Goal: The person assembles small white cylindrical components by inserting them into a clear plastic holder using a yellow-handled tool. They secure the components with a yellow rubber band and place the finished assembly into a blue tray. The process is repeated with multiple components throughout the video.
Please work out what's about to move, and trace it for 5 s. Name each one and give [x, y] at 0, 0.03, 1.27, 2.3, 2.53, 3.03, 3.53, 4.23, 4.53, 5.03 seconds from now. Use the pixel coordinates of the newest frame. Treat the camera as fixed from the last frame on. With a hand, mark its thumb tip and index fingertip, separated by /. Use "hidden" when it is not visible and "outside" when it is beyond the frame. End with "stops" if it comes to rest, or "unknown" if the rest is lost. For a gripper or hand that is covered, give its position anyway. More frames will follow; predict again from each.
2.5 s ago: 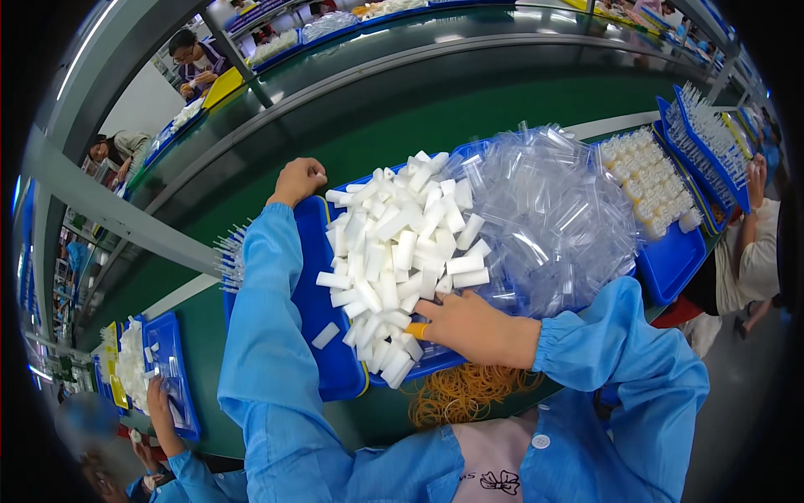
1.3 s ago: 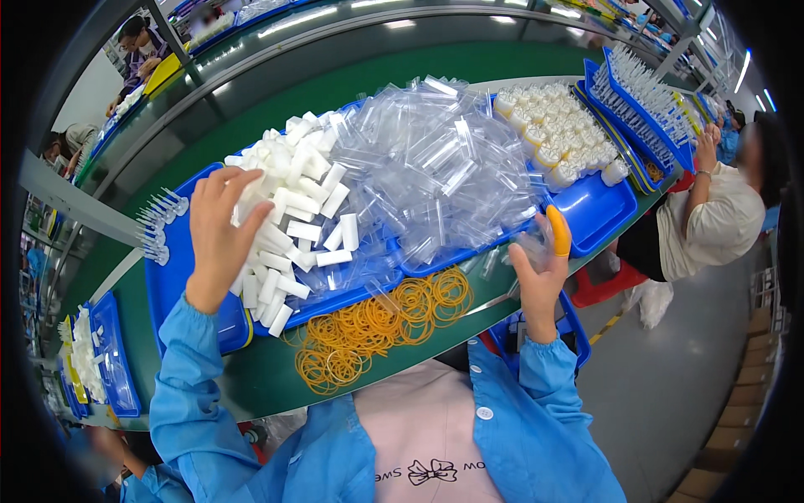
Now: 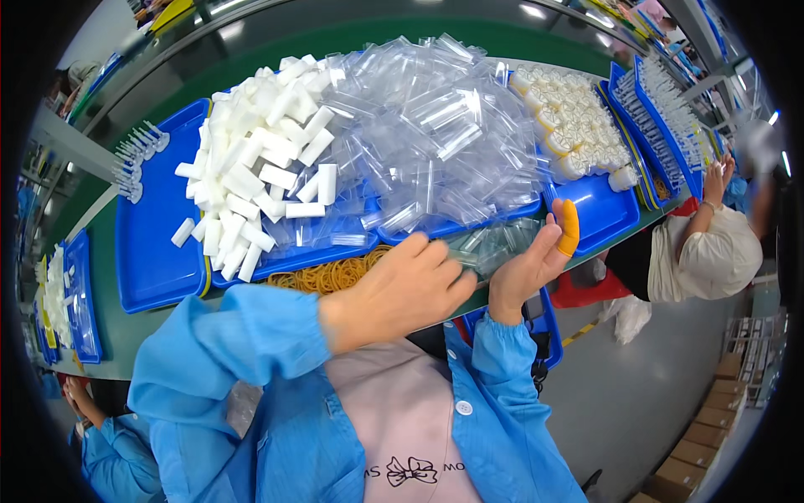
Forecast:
clear plastic pronged holder: [129, 190] [129, 190] [130, 175] [321, 356] [323, 356] [238, 306] [163, 322] [163, 317] [166, 319] [198, 320]
white foam cylinder: hidden hidden hidden [368, 295] [343, 343] [235, 287] [153, 313] [150, 307] [154, 309] [191, 310]
left hand: [444, 294]/[456, 281] [439, 304]/[451, 289] [136, 189]/[130, 177] [311, 375]/[310, 353] [312, 376]/[312, 358] [233, 323]/[216, 311] [159, 336]/[152, 334] [154, 332]/[149, 328] [159, 334]/[153, 329] [187, 338]/[182, 330]
right hand: [559, 227]/[566, 204] [559, 227]/[566, 204] [317, 224]/[308, 202] [384, 277]/[374, 262] [359, 326]/[355, 308] [318, 228]/[294, 117] [203, 154]/[225, 131] [286, 200]/[279, 180] [320, 235]/[291, 206] [355, 134]/[356, 107]

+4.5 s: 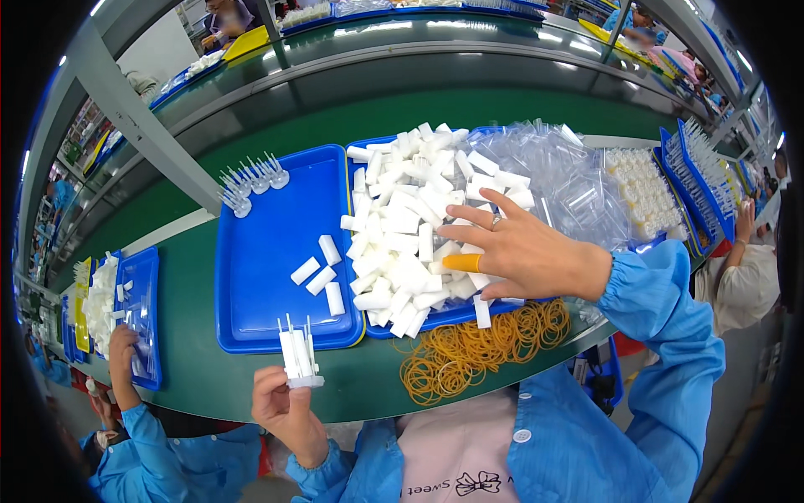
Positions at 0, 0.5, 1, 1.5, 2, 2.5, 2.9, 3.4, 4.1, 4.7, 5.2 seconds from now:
clear plastic pronged holder: [301, 365] [354, 368] [470, 380] [540, 386] [533, 383] [531, 384] [505, 364] [488, 372] [520, 382] [429, 346] [494, 374]
white foam cylinder: [295, 355] [356, 358] [481, 380] [549, 387] [544, 385] hidden hidden hidden hidden hidden hidden
white foam cylinder: hidden hidden [554, 249] [581, 331] [561, 353] [543, 378] [510, 350] [497, 363] hidden hidden hidden
white foam cylinder: hidden hidden hidden [492, 310] [492, 310] [492, 310] [492, 310] [492, 310] [492, 310] [484, 308] [544, 317]
left hand: [302, 381]/[289, 375] [350, 385]/[340, 378] [451, 404]/[462, 395] [511, 412]/[535, 400] [506, 412]/[532, 399] [518, 400]/[525, 372] [491, 379]/[488, 361] [469, 388]/[474, 376] [509, 399]/[521, 379] [416, 372]/[406, 350] [473, 393]/[483, 381]
right hand: [489, 292]/[465, 266] [523, 211]/[525, 189] [565, 260]/[559, 238] [592, 331]/[582, 307] [577, 341]/[568, 324] [556, 371]/[557, 355] [554, 353]/[553, 333] [543, 363]/[538, 349] [543, 361]/[542, 351] [482, 321]/[487, 302] [559, 308]/[557, 273]

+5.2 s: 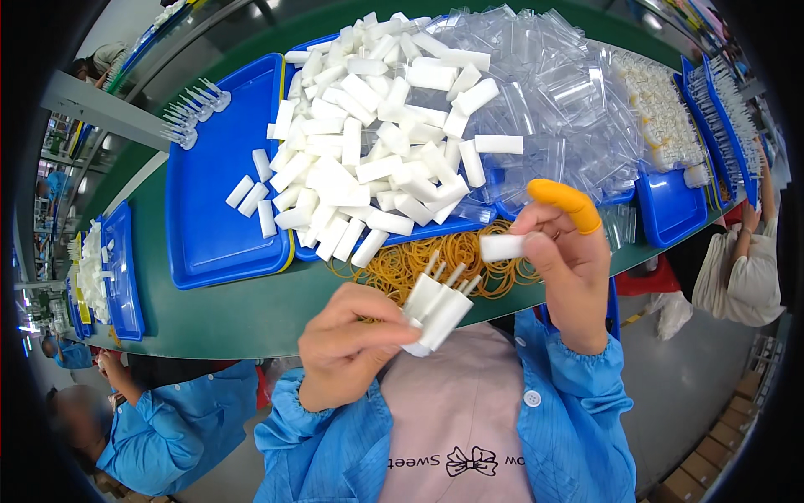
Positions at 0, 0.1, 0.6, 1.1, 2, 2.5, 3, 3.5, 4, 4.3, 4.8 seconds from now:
clear plastic pronged holder: [432, 318] [447, 327] [464, 331] [467, 331] [462, 354] [455, 350] [384, 288] [427, 330] [441, 352] [445, 343] [436, 335]
white foam cylinder: [504, 248] [519, 254] [520, 278] [513, 291] [482, 346] [467, 353] hidden hidden hidden hidden hidden
white foam cylinder: hidden hidden hidden hidden hidden hidden hidden [463, 241] [466, 294] [445, 338] hidden
left hand: [405, 340]/[413, 328] [419, 347]/[433, 339] [430, 361]/[453, 350] [433, 368]/[462, 358] [436, 376]/[430, 346] [431, 367]/[429, 346] [362, 312]/[354, 297] [397, 352]/[396, 350] [410, 375]/[417, 373] [418, 369]/[434, 369] [444, 379]/[416, 303]
right hand: [529, 237]/[531, 185] [552, 229]/[540, 182] [538, 246]/[526, 191] [528, 268]/[521, 212] [501, 346]/[513, 274] [497, 358]/[487, 304] [412, 201]/[418, 168] [489, 241]/[472, 216] [496, 267]/[464, 252] [474, 324]/[456, 298] [468, 350]/[465, 318]

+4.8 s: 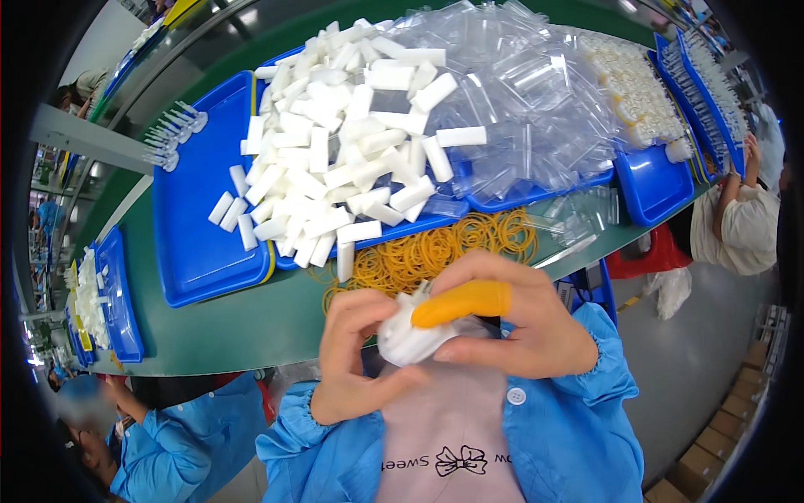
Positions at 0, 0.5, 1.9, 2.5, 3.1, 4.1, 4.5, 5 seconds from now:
clear plastic pronged holder: [412, 332] [376, 294] [452, 303] [452, 302] [429, 286] [438, 281] [422, 266] [436, 276]
clear plastic sleeve: hidden [551, 225] [526, 279] [505, 283] [489, 272] [456, 298] [433, 282] hidden
left hand: [428, 376]/[391, 302] [386, 332]/[331, 259] [454, 348]/[440, 295] [459, 353]/[452, 300] [419, 321]/[401, 268] [416, 321]/[394, 253] [397, 303]/[378, 238] [416, 312]/[398, 240]
right hand: [443, 344]/[434, 313] [569, 240]/[572, 216] [551, 238]/[566, 248] [511, 244]/[526, 252] [507, 273]/[513, 235] [502, 298]/[507, 249] [570, 244]/[574, 225] [566, 248]/[571, 220]

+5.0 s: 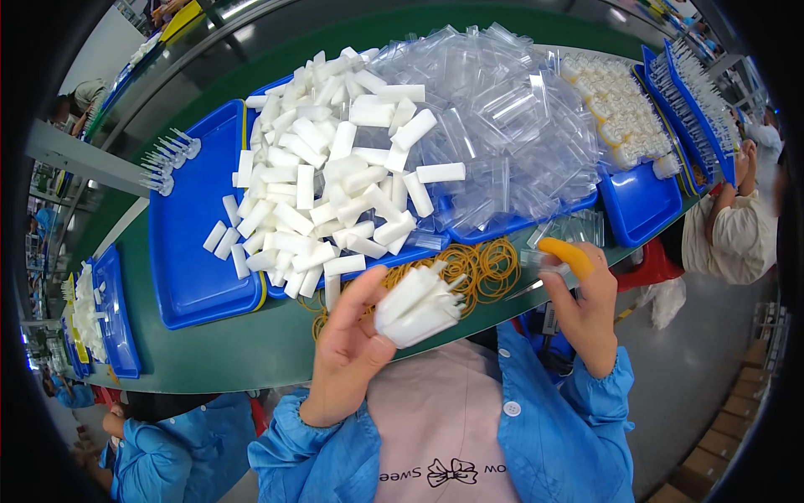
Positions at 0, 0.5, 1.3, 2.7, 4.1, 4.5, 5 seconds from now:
clear plastic pronged holder: [416, 308] [450, 331] [457, 341] [456, 330] [475, 346] [482, 353] [496, 350]
clear plastic sleeve: [543, 260] [544, 285] [514, 318] [472, 343] [489, 359] [499, 369] hidden
clear plastic sleeve: hidden hidden hidden hidden [556, 307] [563, 319] [558, 327]
left hand: [396, 342]/[380, 273] [436, 374]/[428, 309] [440, 381]/[443, 326] [435, 362]/[424, 317] [452, 383]/[453, 319] [457, 391]/[465, 329] [470, 389]/[488, 329]
right hand: [546, 275]/[550, 248] [556, 299]/[549, 269] [513, 339]/[532, 284] [488, 349]/[494, 322] [574, 317]/[580, 278] [585, 322]/[591, 295] [576, 335]/[587, 289]

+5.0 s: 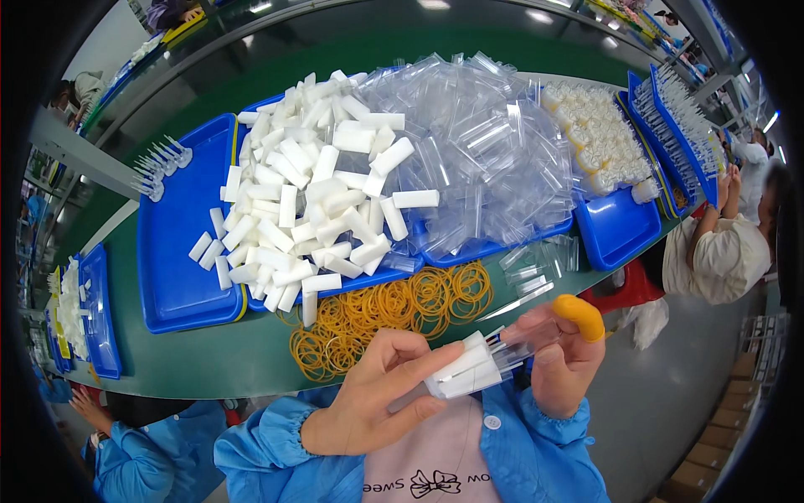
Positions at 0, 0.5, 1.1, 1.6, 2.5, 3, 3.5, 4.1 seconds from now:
clear plastic pronged holder: [462, 368] [466, 370] [440, 330] [440, 349] [403, 328] [416, 334] [437, 345] [444, 349]
clear plastic sleeve: [523, 347] [516, 358] [498, 320] [456, 363] [415, 343] [427, 347] hidden hidden
clear plastic sleeve: hidden hidden hidden hidden [530, 289] [554, 300] [514, 304] [492, 322]
left hand: [438, 405]/[454, 348] [442, 407]/[466, 356] [422, 362]/[418, 312] [419, 380]/[409, 333] [379, 359]/[369, 314] [393, 362]/[382, 316] [427, 388]/[411, 330] [435, 390]/[435, 337]
right hand: [541, 354]/[552, 311] [540, 362]/[553, 323] [512, 324]/[521, 295] [472, 368]/[481, 344] [536, 301]/[536, 286] [560, 308]/[576, 272] [512, 311]/[542, 266] [483, 337]/[520, 294]

